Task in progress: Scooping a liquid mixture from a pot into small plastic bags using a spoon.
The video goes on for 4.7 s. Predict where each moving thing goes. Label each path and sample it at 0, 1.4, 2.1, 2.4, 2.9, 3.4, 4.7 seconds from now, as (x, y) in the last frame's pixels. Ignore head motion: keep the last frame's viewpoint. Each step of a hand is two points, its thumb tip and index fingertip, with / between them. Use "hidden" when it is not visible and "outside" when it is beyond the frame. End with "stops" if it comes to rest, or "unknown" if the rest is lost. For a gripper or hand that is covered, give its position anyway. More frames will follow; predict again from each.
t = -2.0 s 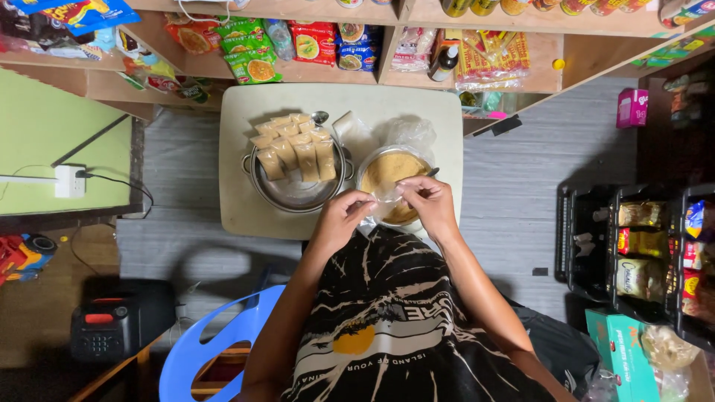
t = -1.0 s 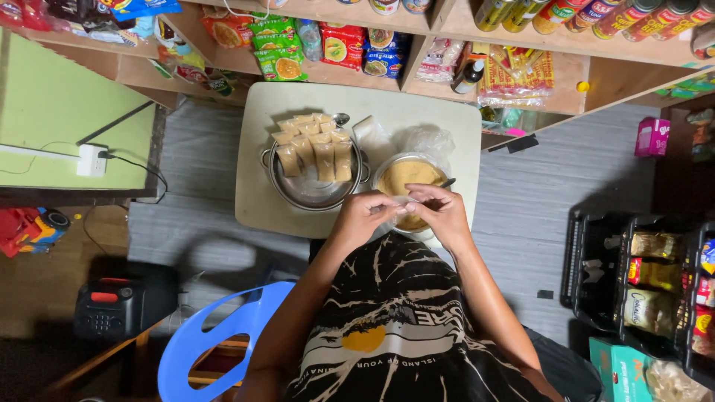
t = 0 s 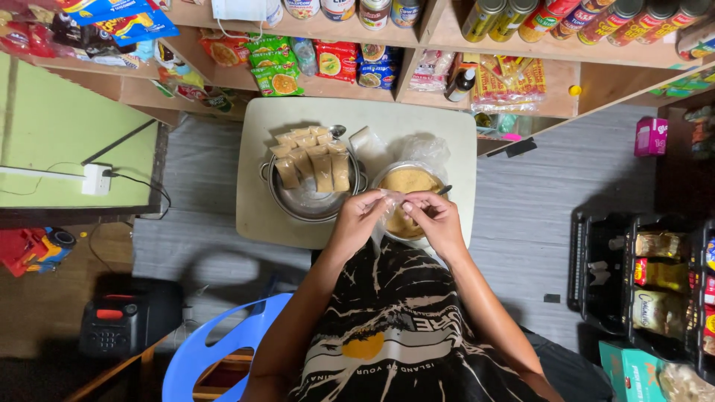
small clear plastic bag: (390, 208) (394, 208) (403, 201) (395, 203) (396, 208) (398, 201) (369, 206)
left hand: (391, 201)/(399, 197) (387, 206)/(389, 193) (390, 211)/(389, 206) (386, 213)/(380, 207) (385, 219)/(382, 205) (395, 219)/(387, 188) (461, 376)/(453, 375)
right hand: (407, 206)/(404, 199) (401, 218)/(406, 200) (410, 206)/(417, 191) (408, 212)/(413, 204) (422, 199)/(421, 195) (424, 201)/(421, 196) (421, 193)/(420, 188)

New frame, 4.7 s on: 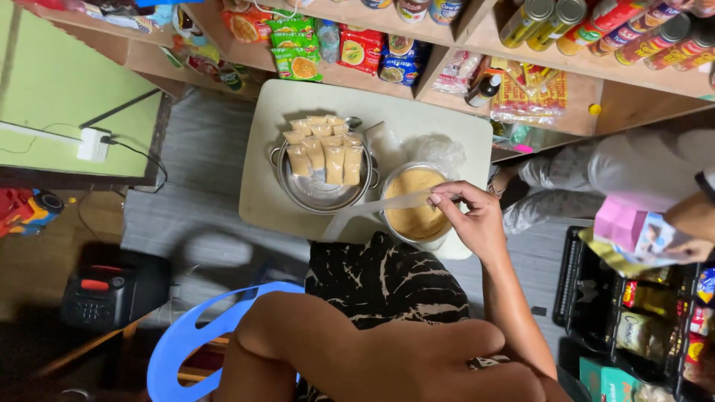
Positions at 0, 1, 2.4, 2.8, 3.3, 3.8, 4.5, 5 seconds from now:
small clear plastic bag: (380, 205) (386, 204) (371, 195) (388, 193) (387, 199) stops
left hand: (484, 389)/(476, 388) (379, 213)/(375, 189) (378, 210)/(355, 176) (379, 203)/(373, 196) (384, 208)/(375, 194) (386, 208)/(381, 188) (386, 209)/(381, 196) (386, 208)/(378, 199)
right hand: (434, 196)/(433, 190) (405, 207)/(403, 194) (396, 193)/(394, 184) (406, 202)/(408, 184) (401, 217)/(405, 198) (396, 209)/(400, 201) (427, 198)/(427, 192) (456, 191)/(462, 185)

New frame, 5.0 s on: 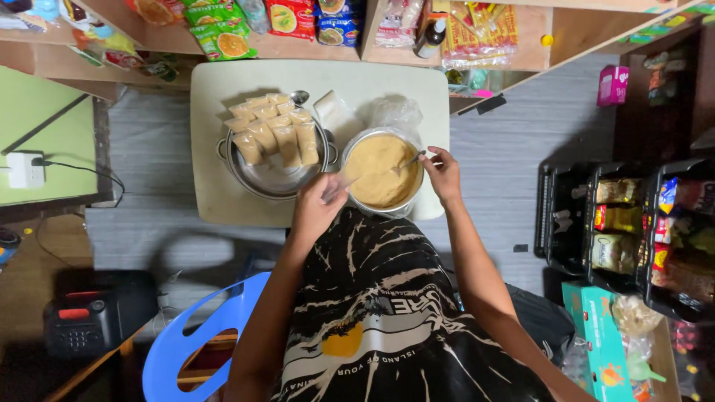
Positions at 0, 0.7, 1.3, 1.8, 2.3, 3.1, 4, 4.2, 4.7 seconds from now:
small clear plastic bag: (346, 183) (360, 178) stops
metal spoon: (408, 162) (407, 171) (416, 166) (417, 161) (390, 167) (417, 149) (395, 167) (408, 164) (415, 157)
left hand: (346, 190)/(336, 181) (356, 186)/(348, 173) (360, 178)/(352, 170) (365, 178)/(357, 169) (367, 182)/(359, 166) (360, 179)/(353, 168) (355, 183)/(349, 170) (357, 182)/(350, 170) (362, 181)/(355, 166)
right hand: (421, 157)/(428, 150) (414, 160)/(415, 164) (444, 153)/(433, 158) (452, 146)/(440, 152) (412, 158)/(402, 159) (462, 148)/(448, 147) (411, 155)/(402, 161) (437, 152)/(424, 156) (449, 141)/(435, 147)

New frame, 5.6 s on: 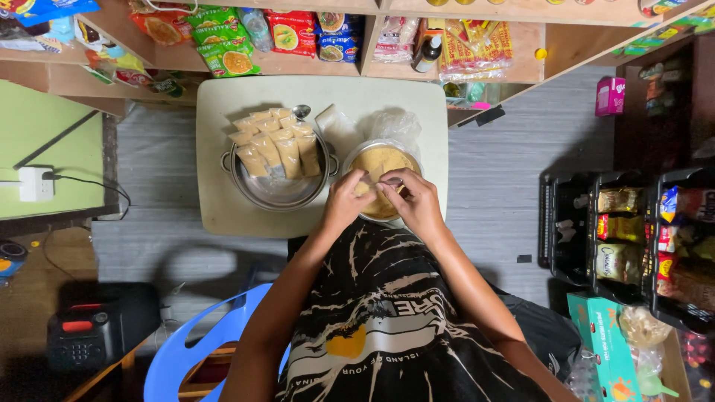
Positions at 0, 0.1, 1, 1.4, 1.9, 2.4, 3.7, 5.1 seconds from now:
small clear plastic bag: (366, 184) (367, 183) (361, 185) (367, 189) (360, 186) (343, 185) (345, 184) (350, 188)
metal spoon: (387, 182) (387, 182) (399, 181) (393, 187) (439, 168) (399, 164) (416, 171) (380, 182)
left hand: (372, 189)/(367, 175) (373, 190)/(366, 174) (363, 194)/(355, 178) (364, 195)/(359, 180) (351, 191)/(342, 181) (337, 193)/(326, 182) (336, 192)/(325, 181) (351, 196)/(343, 183)
right hand: (380, 187)/(383, 178) (381, 187)/(384, 180) (415, 181)/(413, 174) (403, 191)/(401, 183) (473, 162)/(471, 157) (421, 155)/(416, 153) (440, 159)/(430, 164) (394, 186)/(391, 180)

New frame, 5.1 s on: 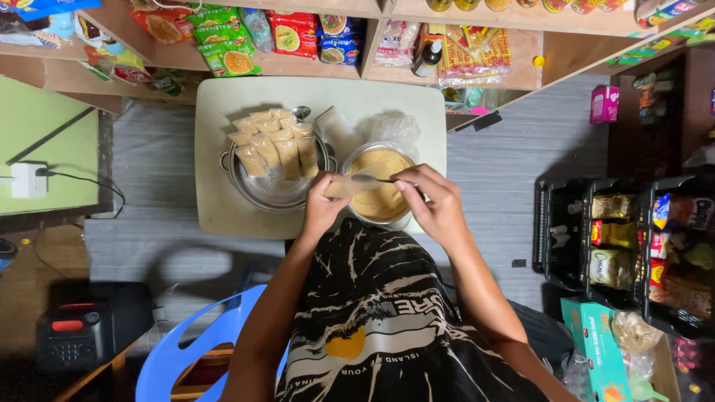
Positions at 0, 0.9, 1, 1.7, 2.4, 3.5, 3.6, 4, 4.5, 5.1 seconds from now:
metal spoon: (383, 180) (385, 161) (382, 165) (405, 175) (415, 167) (417, 172) (434, 164) (395, 173) (394, 183) (431, 169)
left hand: (352, 194)/(344, 181) (336, 193)/(325, 182) (336, 194)/(325, 182) (337, 194)/(327, 182) (341, 196)/(332, 183) (344, 196)/(335, 183) (342, 196)/(333, 182) (336, 197)/(327, 184) (338, 196)/(329, 182) (343, 196)/(331, 184)
right hand: (398, 184)/(394, 177) (400, 158)/(396, 157) (395, 161)/(390, 162) (428, 162)/(418, 168) (444, 151)/(434, 157) (455, 163)/(447, 167) (482, 153)/(472, 156) (408, 165)/(406, 168) (410, 170)/(403, 176) (469, 152)/(455, 158)

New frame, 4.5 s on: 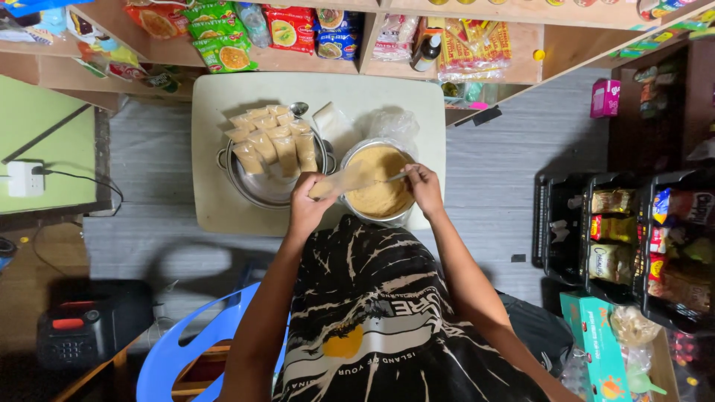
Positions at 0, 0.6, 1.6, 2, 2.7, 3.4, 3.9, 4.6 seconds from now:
metal spoon: (392, 179) (429, 165) (428, 162) (400, 159) (396, 176) (424, 165) (373, 180) (424, 145)
right hand: (408, 166)/(401, 172) (467, 147)/(453, 153) (473, 153)/(463, 157) (417, 156)/(412, 155) (408, 165)/(403, 171) (460, 147)/(449, 155) (398, 170)/(390, 169) (461, 140)/(451, 141)

